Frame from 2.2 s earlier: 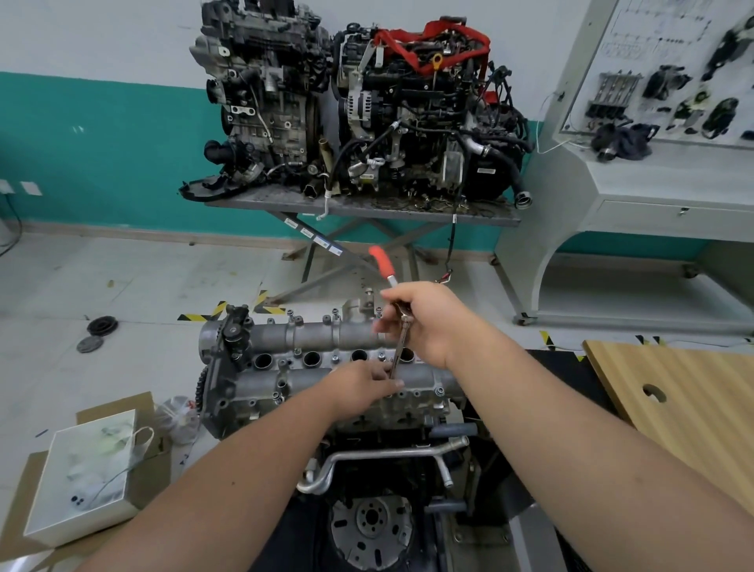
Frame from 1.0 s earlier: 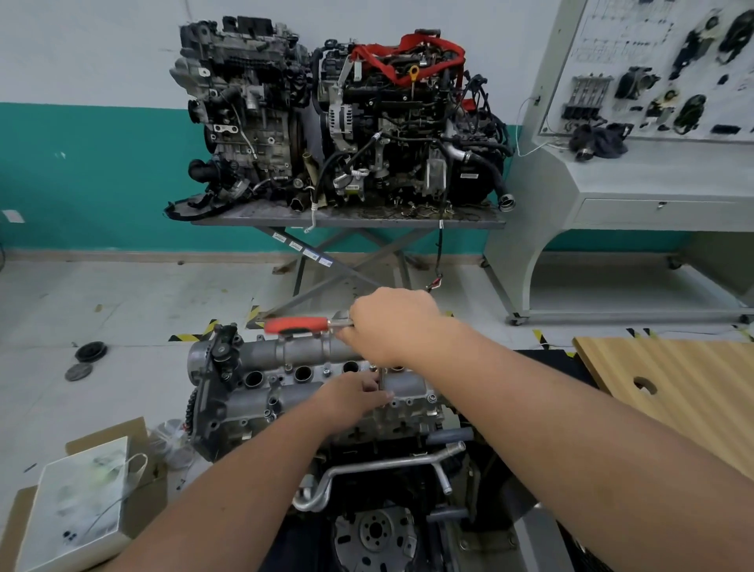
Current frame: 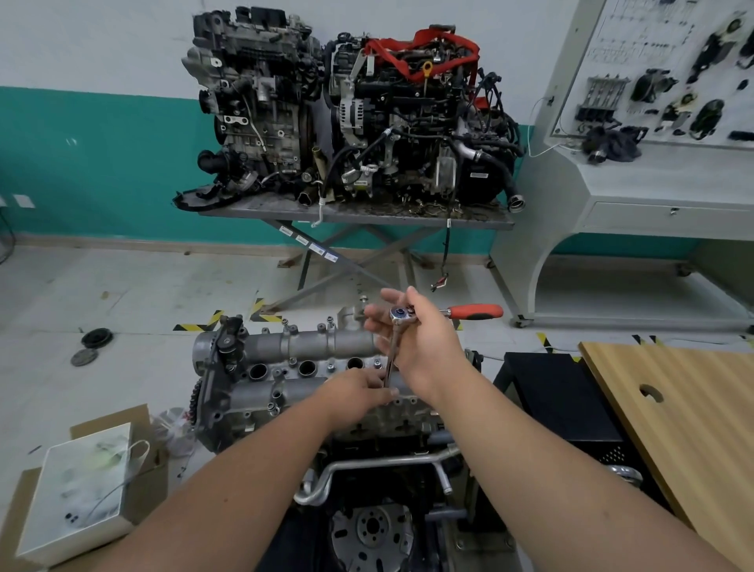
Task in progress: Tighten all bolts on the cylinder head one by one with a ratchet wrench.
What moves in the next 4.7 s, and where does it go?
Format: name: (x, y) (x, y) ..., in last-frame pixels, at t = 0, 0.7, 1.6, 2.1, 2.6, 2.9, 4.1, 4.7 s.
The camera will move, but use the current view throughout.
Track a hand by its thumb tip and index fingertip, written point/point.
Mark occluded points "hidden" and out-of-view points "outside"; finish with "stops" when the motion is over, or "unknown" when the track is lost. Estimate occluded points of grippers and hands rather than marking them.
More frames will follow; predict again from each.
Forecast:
red-handled ratchet wrench with extension: (438, 313) (328, 339) (420, 300) (432, 337) (369, 367) (328, 339) (338, 345) (428, 301)
left hand: (400, 391)/(388, 402) (392, 391)/(392, 385) (397, 390)/(387, 398) (396, 395)/(393, 401) (376, 394)/(382, 381) (396, 391)/(383, 403) (390, 384)/(384, 371) (400, 389)/(386, 399)
right hand: (410, 288)/(379, 294) (341, 330)/(353, 290) (378, 293)/(391, 296) (393, 302)/(374, 285) (369, 328)/(354, 311) (359, 323)/(371, 319) (355, 337)/(360, 291) (381, 289)/(385, 292)

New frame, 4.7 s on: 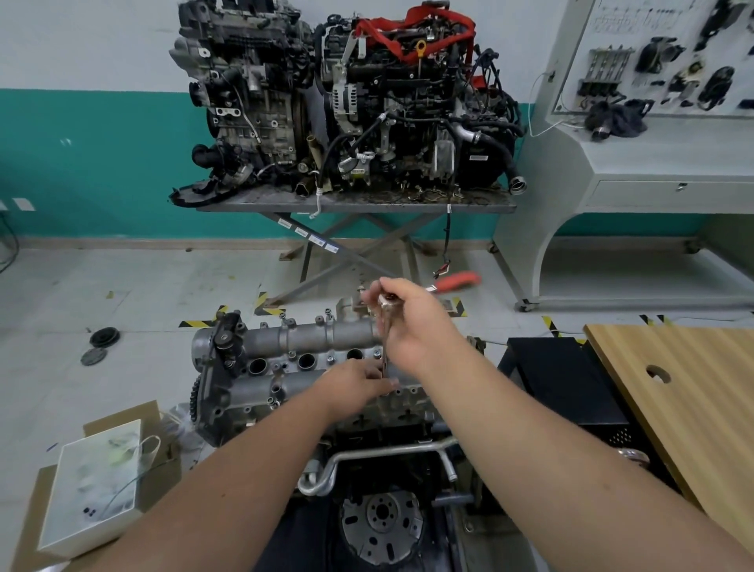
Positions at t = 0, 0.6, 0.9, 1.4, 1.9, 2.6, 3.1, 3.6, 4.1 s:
red-handled ratchet wrench with extension: (424, 290) (353, 352) (328, 313) (436, 300) (371, 351) (357, 280) (421, 327) (320, 334) (348, 287)
left hand: (399, 379)/(385, 390) (398, 381)/(392, 386) (396, 379)/(390, 390) (397, 381)/(388, 390) (395, 381)/(385, 366) (397, 378)/(382, 395) (398, 384)/(387, 392) (396, 378)/(387, 352) (396, 380)/(384, 394)
right hand: (373, 280)/(378, 283) (381, 324)/(362, 303) (339, 307)/(363, 292) (393, 280)/(394, 285) (371, 313)/(358, 299) (361, 288)/(355, 305) (383, 288)/(373, 266) (325, 332)/(343, 296) (352, 294)/(350, 312)

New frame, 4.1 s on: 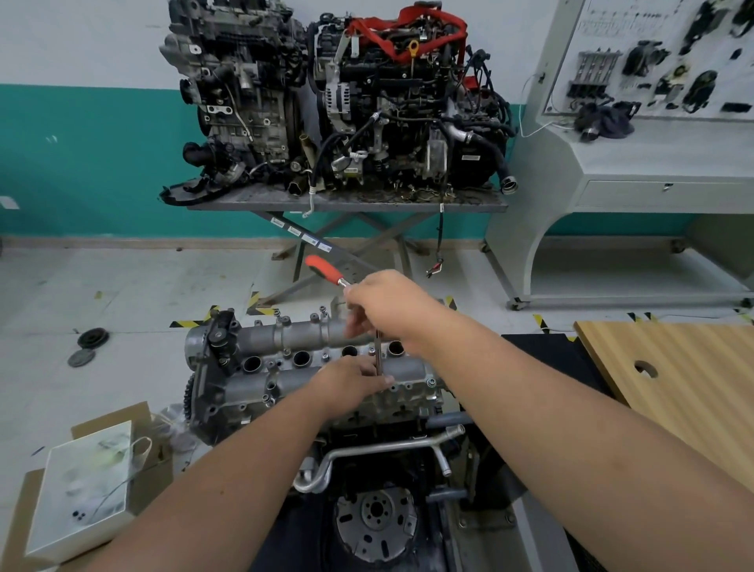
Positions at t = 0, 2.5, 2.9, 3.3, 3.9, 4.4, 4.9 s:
red-handled ratchet wrench with extension: (344, 283) (326, 338) (318, 313) (388, 277) (365, 347) (362, 279) (393, 284)
left hand: (392, 376)/(379, 390) (391, 378)/(386, 370) (394, 376)/(381, 382) (393, 378)/(376, 389) (389, 382)/(387, 367) (395, 377)/(376, 397) (390, 384)/(372, 380)
right hand: (348, 290)/(346, 308) (350, 315)/(348, 293) (338, 305)/(344, 284) (348, 287)/(344, 294) (358, 304)/(349, 292) (370, 293)/(379, 302) (380, 271)/(379, 287)

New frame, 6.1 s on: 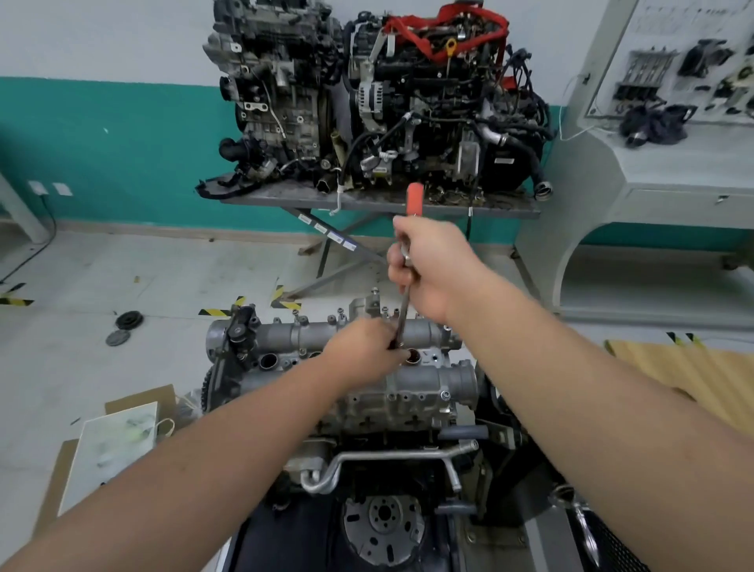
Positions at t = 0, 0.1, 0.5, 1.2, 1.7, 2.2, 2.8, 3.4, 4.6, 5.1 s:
red-handled ratchet wrench with extension: (408, 242) (387, 267) (323, 268) (308, 275) (311, 283) (345, 282) (283, 344) (293, 284) (265, 301) (342, 284)
left hand: (406, 349)/(384, 357) (382, 367)/(358, 375) (343, 368)/(310, 384) (344, 373)/(321, 394) (343, 379)/(319, 399) (341, 386)/(321, 397) (335, 388)/(344, 392) (344, 393)/(341, 391) (334, 403)/(330, 406) (337, 400)/(334, 403)
right hand: (393, 229)/(398, 234) (372, 257)/(375, 252) (309, 272)/(302, 266) (305, 276)/(292, 274) (311, 286)/(296, 285) (302, 295)/(316, 292) (309, 314)/(294, 300) (285, 298)/(286, 314) (279, 293)/(281, 283) (306, 287)/(301, 293)

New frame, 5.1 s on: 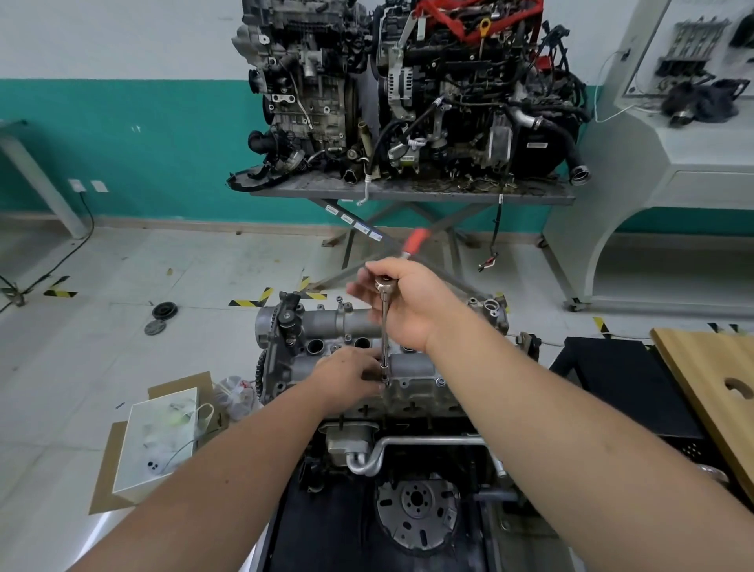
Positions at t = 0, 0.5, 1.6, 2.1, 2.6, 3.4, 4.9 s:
red-handled ratchet wrench with extension: (396, 269) (367, 320) (366, 255) (437, 328) (346, 299) (430, 274) (425, 270)
left hand: (387, 385)/(384, 387) (387, 382)/(382, 365) (390, 253)/(387, 276) (429, 303)/(401, 304) (376, 260)/(411, 274) (419, 277)/(397, 286) (407, 275)/(398, 284)
right hand: (366, 271)/(365, 276) (366, 287)/(354, 270) (357, 297)/(352, 301) (374, 364)/(390, 365) (382, 358)/(388, 361) (378, 359)/(390, 368) (381, 350)/(390, 364)

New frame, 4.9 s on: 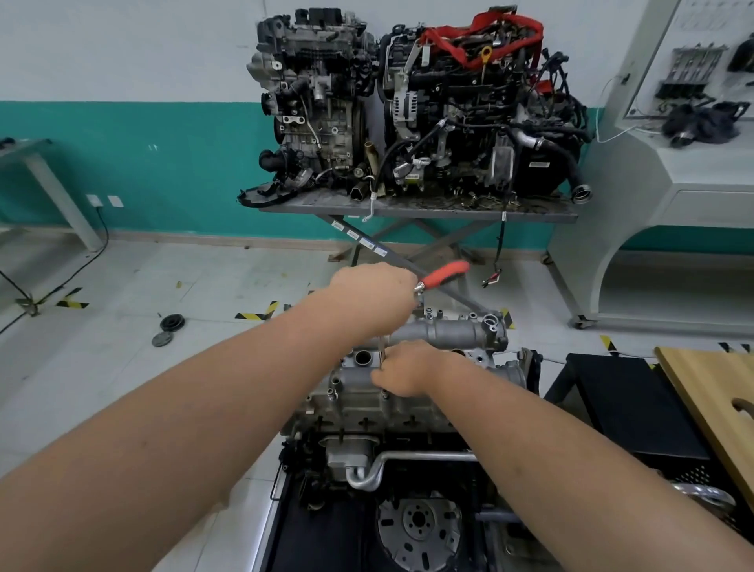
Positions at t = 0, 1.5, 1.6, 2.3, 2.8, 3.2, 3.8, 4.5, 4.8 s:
red-handled ratchet wrench with extension: (424, 284) (427, 292) (430, 296) (366, 333) (382, 289) (432, 296) (410, 339) (366, 287) (417, 280)
left hand: (405, 288)/(397, 297) (412, 294)/(399, 305) (422, 295)/(403, 307) (380, 282)/(412, 286) (392, 299)/(399, 312) (417, 295)/(401, 299) (431, 317)/(391, 318) (378, 290)/(385, 300) (390, 289)/(387, 290)
right hand: (381, 362)/(390, 376) (378, 370)/(389, 376) (378, 370)/(389, 376) (387, 372)/(386, 378) (378, 373)/(388, 377) (382, 376)/(391, 387) (369, 369)/(369, 361) (379, 369)/(388, 369) (381, 369)/(389, 372)

